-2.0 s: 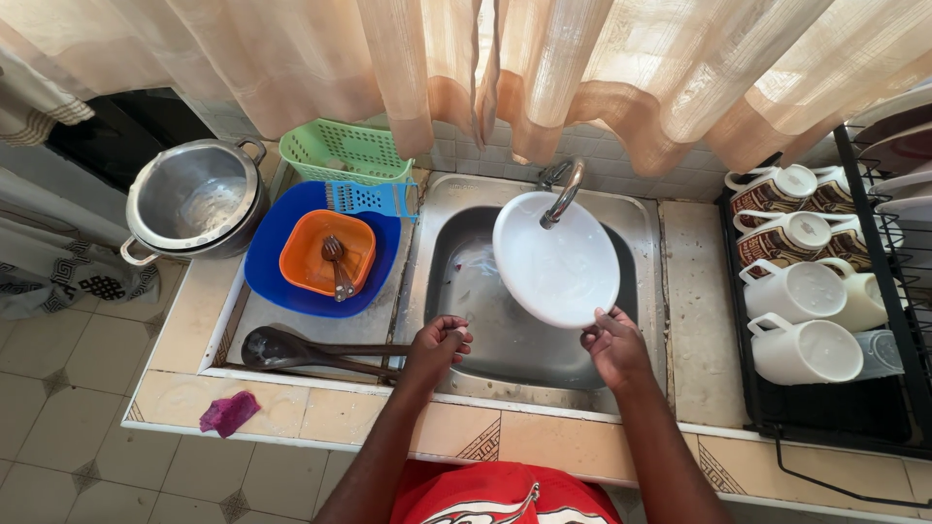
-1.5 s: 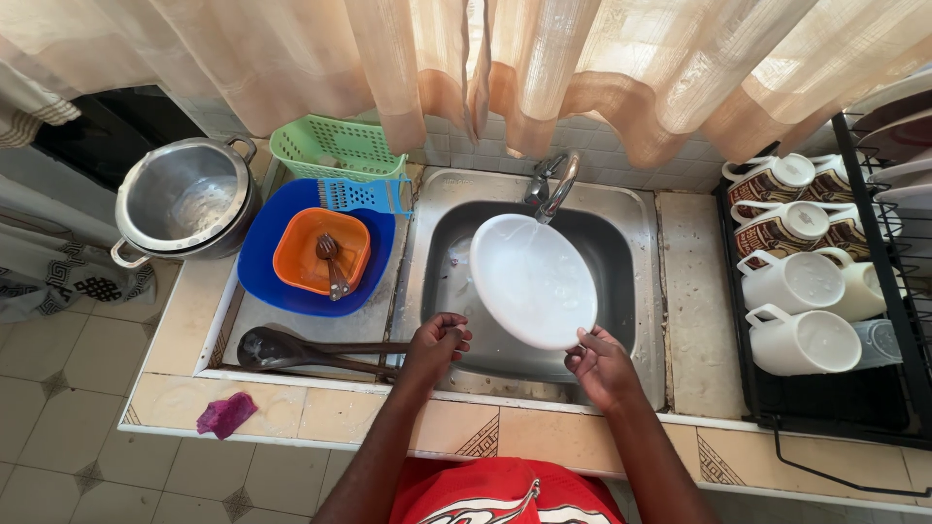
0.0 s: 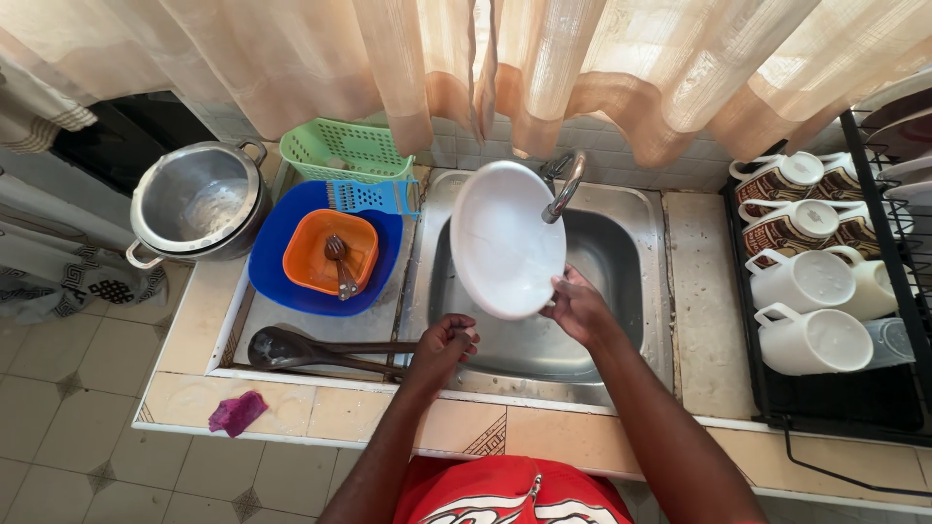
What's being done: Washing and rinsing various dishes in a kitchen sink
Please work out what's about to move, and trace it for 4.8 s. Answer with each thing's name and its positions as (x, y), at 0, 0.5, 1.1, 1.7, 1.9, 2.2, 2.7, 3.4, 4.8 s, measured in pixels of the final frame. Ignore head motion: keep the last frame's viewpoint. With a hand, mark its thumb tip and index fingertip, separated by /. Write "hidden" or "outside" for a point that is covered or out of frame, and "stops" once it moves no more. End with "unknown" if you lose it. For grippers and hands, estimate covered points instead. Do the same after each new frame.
white plate: (508, 240) (503, 232) (529, 228) (566, 255) (567, 270) (556, 297) (553, 287) (570, 271) (551, 280)
left hand: (470, 331)/(472, 324) (472, 333)/(473, 323) (474, 334)/(477, 325) (476, 335)/(478, 326) (478, 336)/(479, 327) (476, 334)/(480, 327) (433, 310)/(469, 324) (433, 309)/(466, 323) (487, 308)/(496, 315)
right hand: (552, 277)/(551, 260) (562, 259)/(568, 244) (583, 260)/(592, 251) (614, 286)/(625, 275) (619, 300)/(628, 289) (619, 321)/(622, 315) (611, 315)/(615, 307) (617, 305)/(622, 299) (585, 300)/(590, 284)

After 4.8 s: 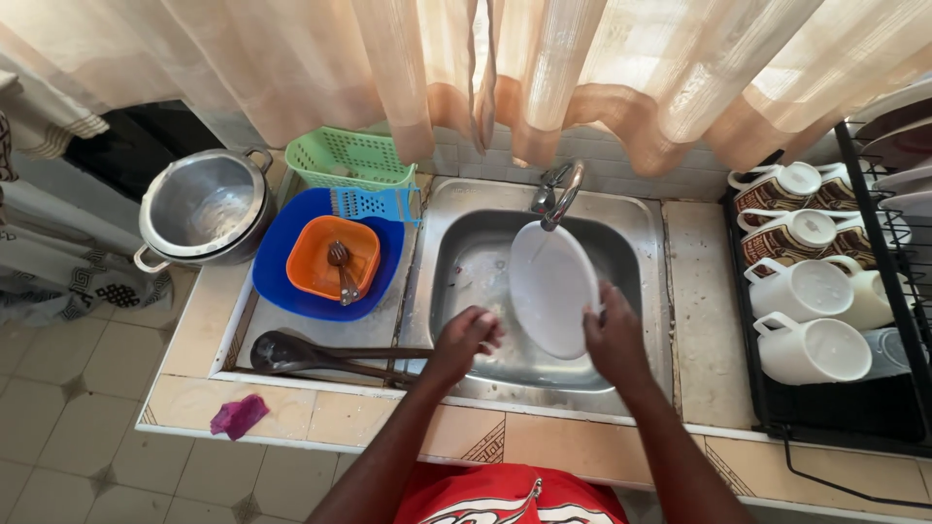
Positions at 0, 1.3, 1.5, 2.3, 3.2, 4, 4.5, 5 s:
white plate: (553, 288) (540, 281) (548, 270) (539, 296) (552, 265) (538, 264) (515, 263) (516, 277)
left hand: (490, 315)/(499, 322) (514, 273)/(525, 261) (507, 269)/(520, 261) (504, 288)/(515, 275) (480, 264)/(489, 257) (477, 265)/(485, 257) (472, 276)/(478, 268) (477, 276)/(486, 268)
right hand: (588, 309)/(593, 293) (534, 226)/(550, 219) (513, 259)/(524, 237) (552, 232)/(558, 228) (626, 266)/(612, 258) (608, 255)/(593, 247) (593, 248)/(579, 244) (590, 237)/(568, 227)

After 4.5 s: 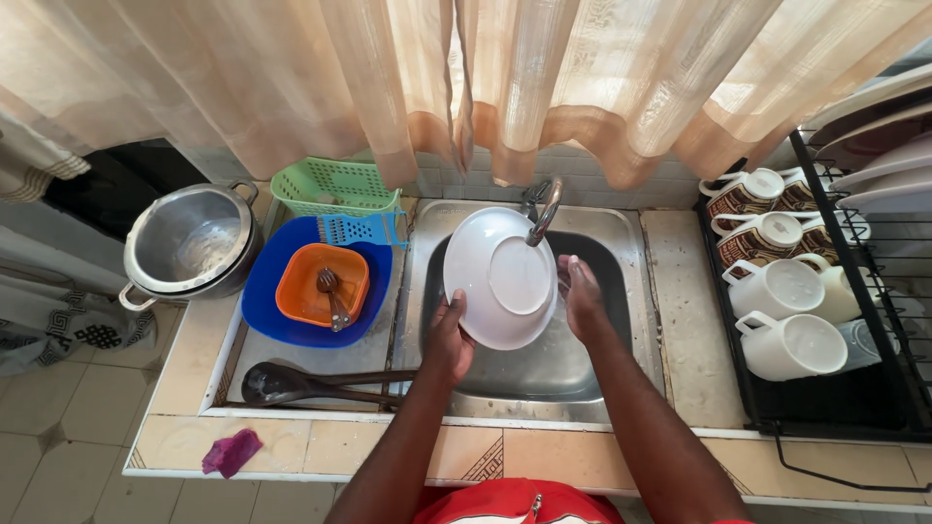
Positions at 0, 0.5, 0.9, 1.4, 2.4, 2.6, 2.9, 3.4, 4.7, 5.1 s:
white plate: (499, 278) (501, 292) (497, 300) (508, 300) (540, 306) (529, 298) (536, 295) (544, 277) (547, 285) (547, 287)
left hand: (458, 294)/(464, 285) (462, 293)/(471, 285) (464, 295)/(468, 285) (471, 293)/(476, 284) (478, 275)/(511, 276) (459, 276)/(496, 274) (463, 276)/(489, 276) (476, 283)/(484, 285) (486, 287)/(492, 273) (500, 296)/(500, 273)
right hand: (574, 259)/(560, 256) (569, 248)/(548, 241) (541, 284)/(542, 267) (537, 297)/(558, 286) (513, 295)/(516, 300) (586, 274)/(593, 270) (606, 293)/(599, 282) (613, 283)/(608, 266) (593, 318)/(588, 308) (577, 323)/(573, 313)

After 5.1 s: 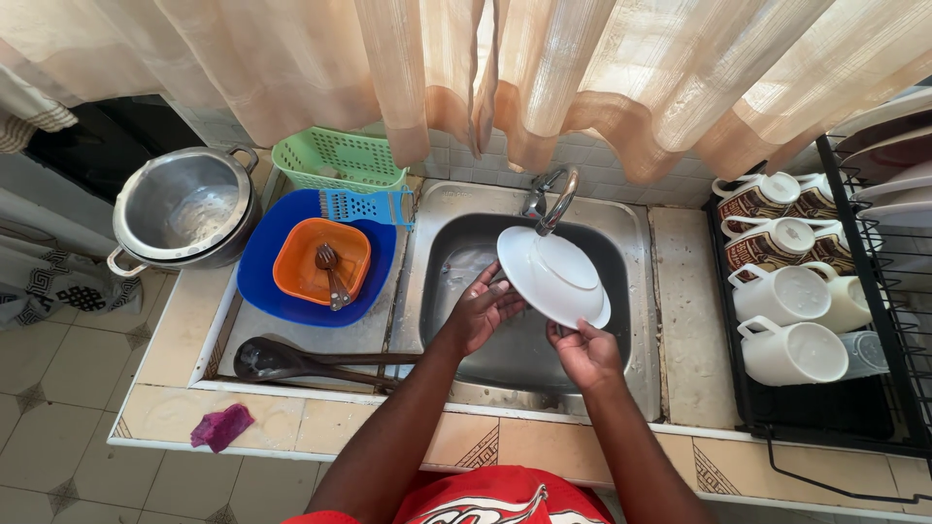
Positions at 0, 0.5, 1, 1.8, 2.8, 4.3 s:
white plate: (553, 278) (553, 279) (531, 290) (515, 284) (543, 278) outside
left hand: (506, 284)/(507, 261) (498, 280)/(505, 266) (462, 268)/(478, 266) (453, 295)/(450, 273) (491, 291)/(502, 284) (516, 307)/(525, 324)
right hand: (580, 316)/(576, 306) (566, 304)/(566, 299) (577, 319)/(569, 314) (576, 263)/(567, 254) (619, 249)/(609, 237) outside

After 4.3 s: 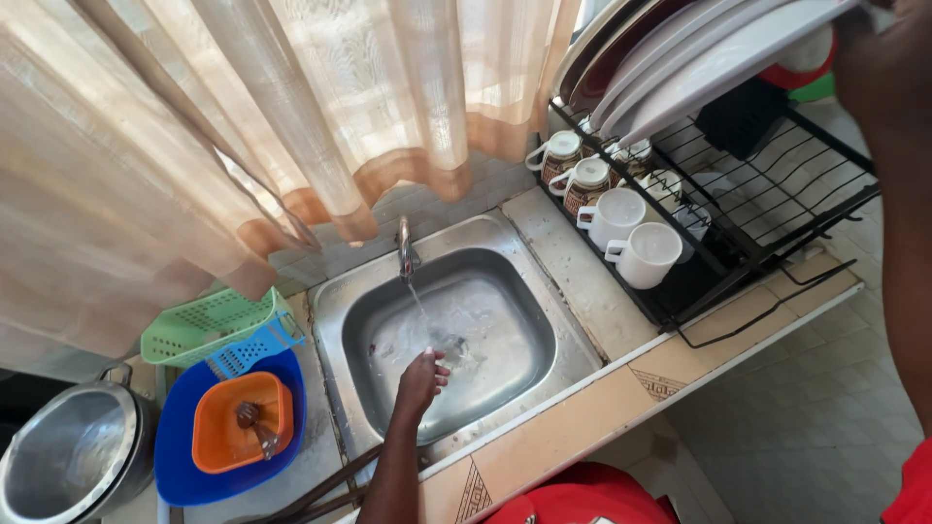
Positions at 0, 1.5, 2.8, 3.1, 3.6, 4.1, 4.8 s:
white plate: (728, 67) hidden hidden hidden (620, 139) stops
bunch of metal cutlery: (258, 426) (258, 426) hidden (289, 343) (419, 306) (409, 319) (414, 321)
left hand: (429, 349)/(447, 358) (303, 420)/(309, 408) (261, 405)/(241, 399) (292, 379)/(295, 332) (426, 324)/(415, 322) (419, 333)/(432, 336) (420, 333)/(433, 336)
right hand: outside (478, 383)/(470, 376) (478, 360)/(468, 355) (463, 351)/(452, 358) (413, 299)/(408, 297) (399, 309)/(398, 318) (413, 302)/(402, 313)

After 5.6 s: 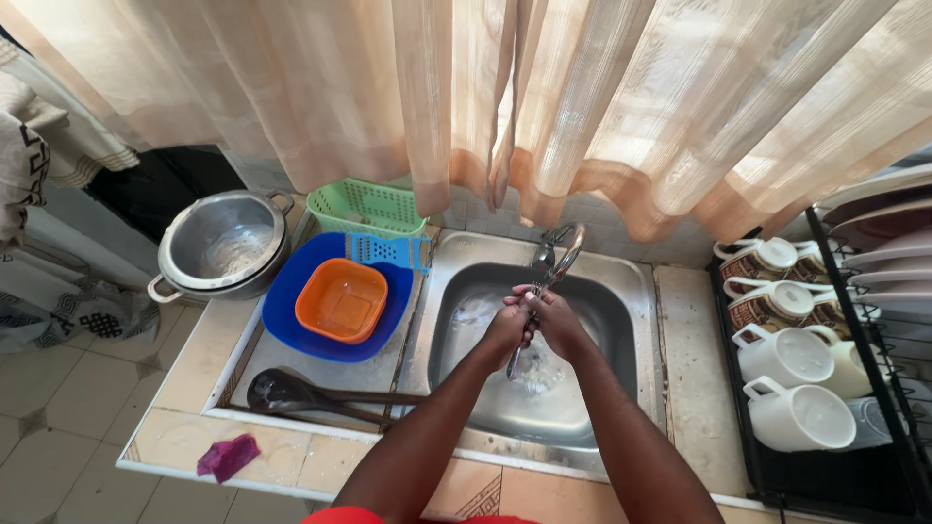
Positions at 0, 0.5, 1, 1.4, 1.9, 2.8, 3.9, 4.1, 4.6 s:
bunch of metal cutlery: (524, 329) (534, 320) (537, 302) (525, 321) (524, 321) (525, 308) outside outside hidden
left hand: (530, 299)/(535, 317) (538, 300)/(543, 325) (522, 325)/(529, 335) (500, 355)/(507, 344) (500, 356)/(498, 346) (494, 347)/(499, 346) (489, 349)/(491, 353) (492, 349)/(494, 351) (498, 350)/(504, 352)
right hand: (525, 295)/(514, 291) (537, 279)/(529, 286) (548, 269)/(539, 275) (532, 301)/(526, 302) (531, 303)/(519, 300) (534, 291)/(522, 288) outside outside outside

